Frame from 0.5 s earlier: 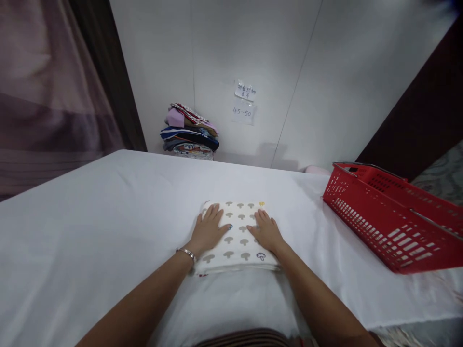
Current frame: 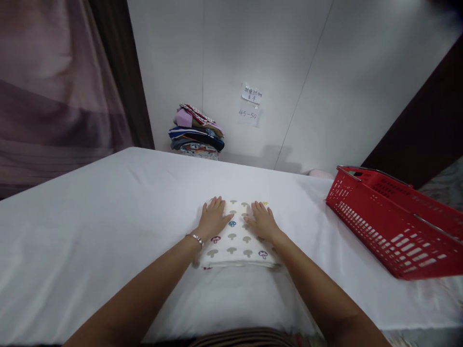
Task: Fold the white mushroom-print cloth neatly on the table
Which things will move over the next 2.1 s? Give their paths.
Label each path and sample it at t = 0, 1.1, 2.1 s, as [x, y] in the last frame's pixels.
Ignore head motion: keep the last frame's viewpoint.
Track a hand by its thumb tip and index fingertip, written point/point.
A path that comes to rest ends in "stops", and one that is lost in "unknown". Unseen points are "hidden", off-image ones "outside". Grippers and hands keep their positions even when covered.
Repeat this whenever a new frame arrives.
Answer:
white mushroom-print cloth: [238, 234] [241, 235] [238, 222]
left hand: [231, 215]/[226, 203] [224, 212]/[217, 201] [239, 218]/[235, 209]
right hand: [246, 218]/[252, 205] [246, 206]/[248, 203] [257, 211]/[263, 215]

